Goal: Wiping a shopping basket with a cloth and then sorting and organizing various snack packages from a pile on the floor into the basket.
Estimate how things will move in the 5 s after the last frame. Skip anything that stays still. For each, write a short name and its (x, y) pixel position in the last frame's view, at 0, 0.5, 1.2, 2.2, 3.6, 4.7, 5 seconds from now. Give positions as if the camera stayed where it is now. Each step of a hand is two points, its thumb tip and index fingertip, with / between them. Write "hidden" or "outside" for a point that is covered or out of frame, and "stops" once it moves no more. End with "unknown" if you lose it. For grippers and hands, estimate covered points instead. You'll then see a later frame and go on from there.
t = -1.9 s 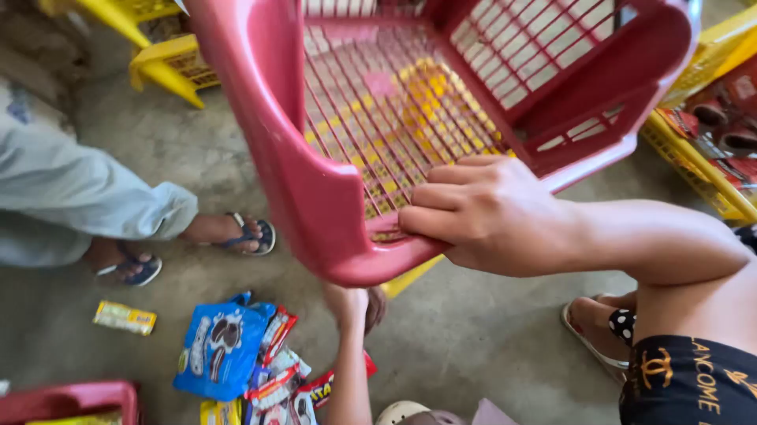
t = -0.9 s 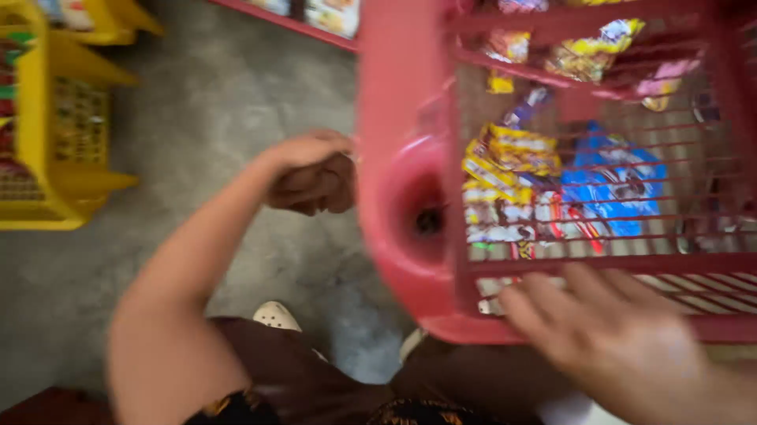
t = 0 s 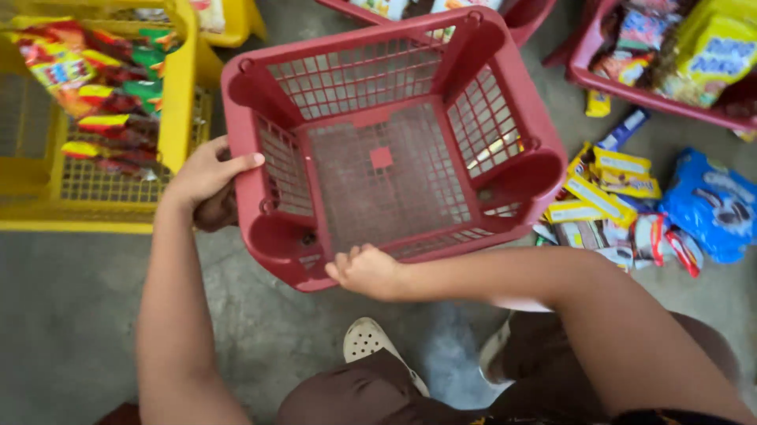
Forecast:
empty red plastic basket: (384, 153) (391, 157) (386, 126) (396, 137) (416, 151) (423, 151) (441, 141)
brown cloth: (218, 209) (336, 135) (451, 81) (350, 107) (468, 205) (472, 196) (491, 213)
left hand: (269, 166)/(259, 152) (328, 95)/(318, 114) (457, 102)/(464, 81) (359, 117)/(343, 121) (456, 232)/(462, 218) (479, 217)/(480, 203) (500, 223)/(493, 218)
right hand: (341, 268)/(343, 268) (489, 109)/(478, 56) (496, 80)/(519, 25) (516, 94)/(555, 46) (563, 93)/(586, 73) (570, 97)/(576, 107) (567, 93)/(576, 107)

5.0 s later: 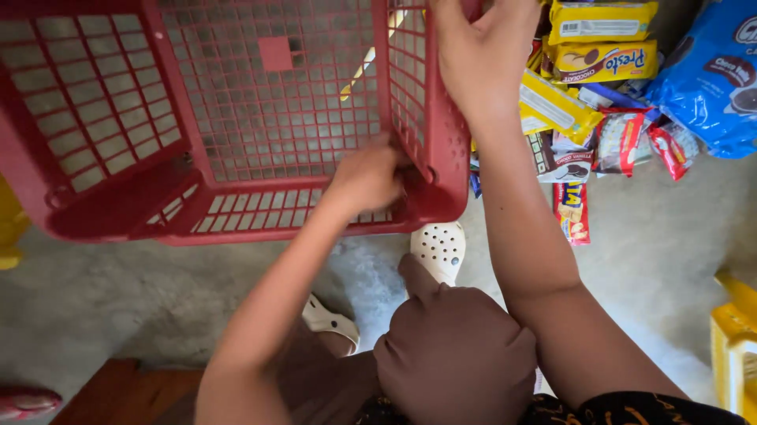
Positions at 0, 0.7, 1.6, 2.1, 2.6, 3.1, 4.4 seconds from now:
empty red plastic basket: (254, 100) (257, 72) (303, 105) (294, 117) (295, 95) (286, 98) (285, 80)
brown cloth: (396, 165) (404, 236) outside outside outside (10, 19) (60, 184)
left hand: (405, 179)/(402, 170) (424, 204)/(414, 209) outside outside outside outside (3, 159)/outside
right hand: outside/(459, 9) outside (456, 2)/outside (448, 1)/outside outside outside outside

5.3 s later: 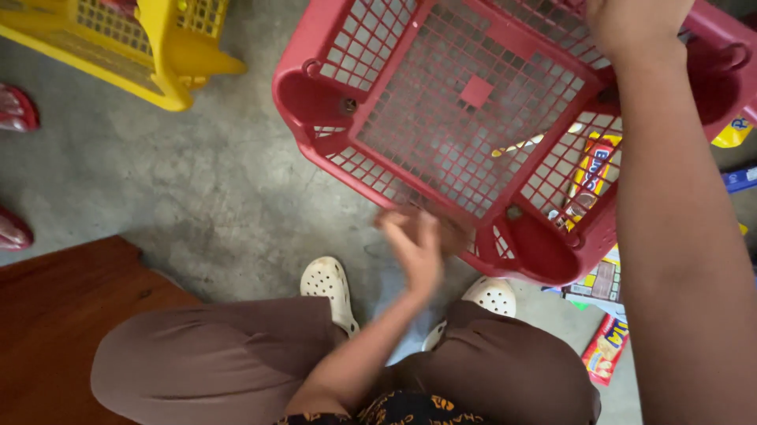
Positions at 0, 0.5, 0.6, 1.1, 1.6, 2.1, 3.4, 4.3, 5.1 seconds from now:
empty red plastic basket: (491, 106) (509, 118) (509, 120) (514, 120) (516, 125) (522, 127) (514, 113) (497, 97) (495, 94)
brown cloth: (428, 231) (327, 128) (335, 130) (341, 119) (413, 95) outside (563, 131) (560, 150) (555, 152)
left hand: (430, 215)/(405, 214) (369, 145)/(358, 138) (373, 137)/(364, 133) (375, 137)/(366, 134) (412, 98)/(413, 81) outside (557, 125)/(572, 119) (611, 143)/(593, 137) (590, 145)/(595, 147)
right hand: (583, 7)/(606, 1) outside (588, 5)/outside (605, 9)/outside (609, 20)/outside (625, 19)/outside (619, 26)/outside (649, 33)/(665, 31) (655, 40)/(646, 36)

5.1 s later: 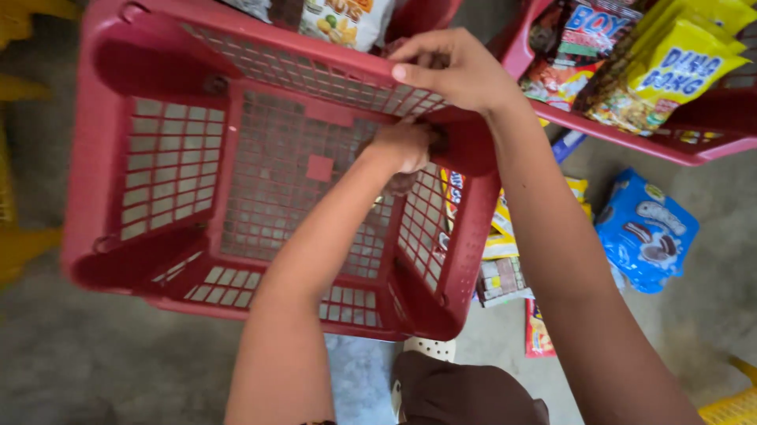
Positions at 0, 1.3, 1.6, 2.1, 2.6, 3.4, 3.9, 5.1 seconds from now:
empty red plastic basket: (290, 171) (263, 158) (277, 157) (296, 175) (328, 179) (345, 183) (341, 214) (341, 214)
brown cloth: (400, 168) (364, 293) (374, 272) (339, 170) (312, 152) (373, 289) (300, 280) (404, 243)
left hand: (424, 151)/(430, 148) (393, 264)/(392, 244) (399, 231)/(391, 230) (370, 184)/(342, 146) (310, 151)/(310, 136) (363, 255)/(355, 254) (251, 262)/(192, 221) (417, 259)/(387, 209)
right hand: (398, 74)/(391, 71) (412, 100)/(420, 91) (410, 101)/(424, 96) (400, 63)/(425, 66) (412, 51)/(423, 59) (416, 46)/(440, 62) (374, 396)/(349, 264) (423, 264)/(441, 187)

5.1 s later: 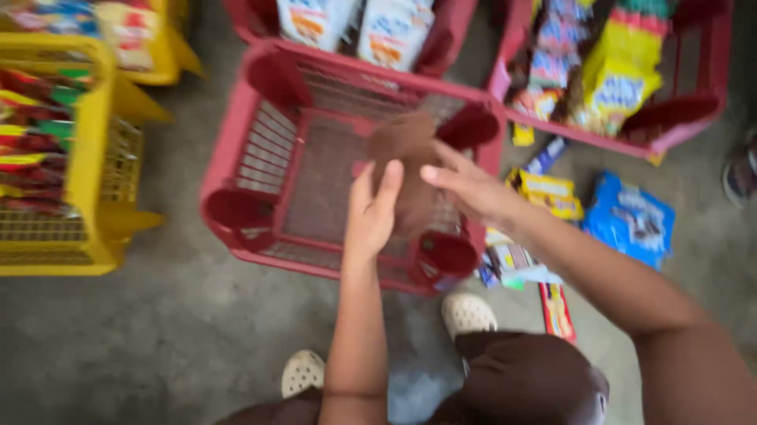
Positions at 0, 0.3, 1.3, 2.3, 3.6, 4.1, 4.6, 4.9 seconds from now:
empty red plastic basket: (352, 168) (352, 168) (366, 139) (286, 163) stops
brown cloth: (405, 168) (533, 195) (494, 157) (530, 190) (528, 144) (518, 198) (378, 188) (409, 213)
yellow Bingo cookie pack: (473, 151) (473, 151) (473, 151) (584, 176) (539, 188) (526, 157) (410, 176) (380, 158)
left hand: (411, 155)/(391, 151) (403, 162)/(365, 135) (372, 176)/(355, 194) (547, 183)/(496, 152) (550, 139)/(515, 120) (544, 194)/(506, 174) (381, 172)/(320, 171) (425, 199)/(379, 186)
right hand: (417, 168)/(429, 140) (535, 184)/(529, 165) (500, 151)/(493, 136) (584, 167)/(579, 168) (549, 166)/(532, 139) (538, 146)/(519, 125) (385, 138)/(364, 162) (388, 140)/(346, 99)

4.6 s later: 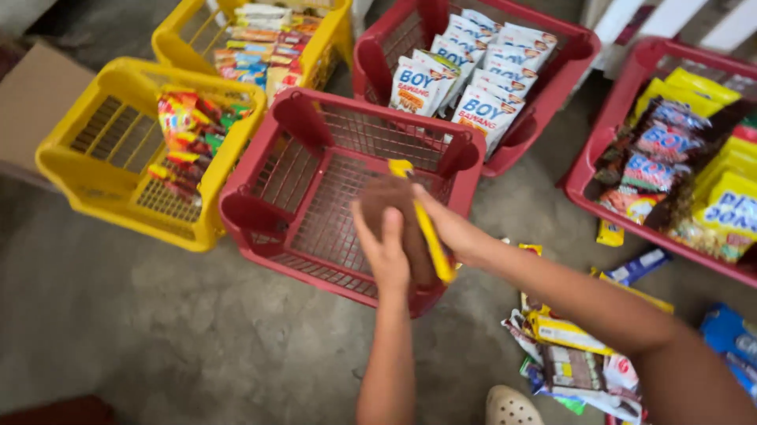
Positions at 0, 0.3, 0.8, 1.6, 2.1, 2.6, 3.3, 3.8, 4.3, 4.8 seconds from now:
brown cloth: (395, 222) (402, 244) (424, 256) (510, 255) (565, 289) (542, 255) (534, 243) (478, 236) (513, 330) (496, 333)
yellow Bingo cookie pack: (426, 224) (392, 190) (426, 208) (535, 231) (600, 248) (544, 276) (557, 298) (513, 270) (594, 240) (486, 251)
left hand: (397, 206)/(360, 195) (421, 237)/(390, 215) (450, 254)/(422, 234) (528, 260)/(503, 230) (582, 311)/(575, 278) (558, 260)/(549, 233) (545, 251)/(544, 232) (501, 229)/(474, 208) (534, 337)/(513, 306) (462, 283)/(448, 234)
right hand: (411, 183)/(397, 203) (399, 175)/(389, 145) (438, 185)/(419, 163) (549, 200)/(523, 182) (618, 220)/(614, 191) (550, 256)/(543, 235) (524, 254)/(524, 212) (504, 268)/(502, 241) (617, 233)/(612, 218) (501, 258)/(511, 236)

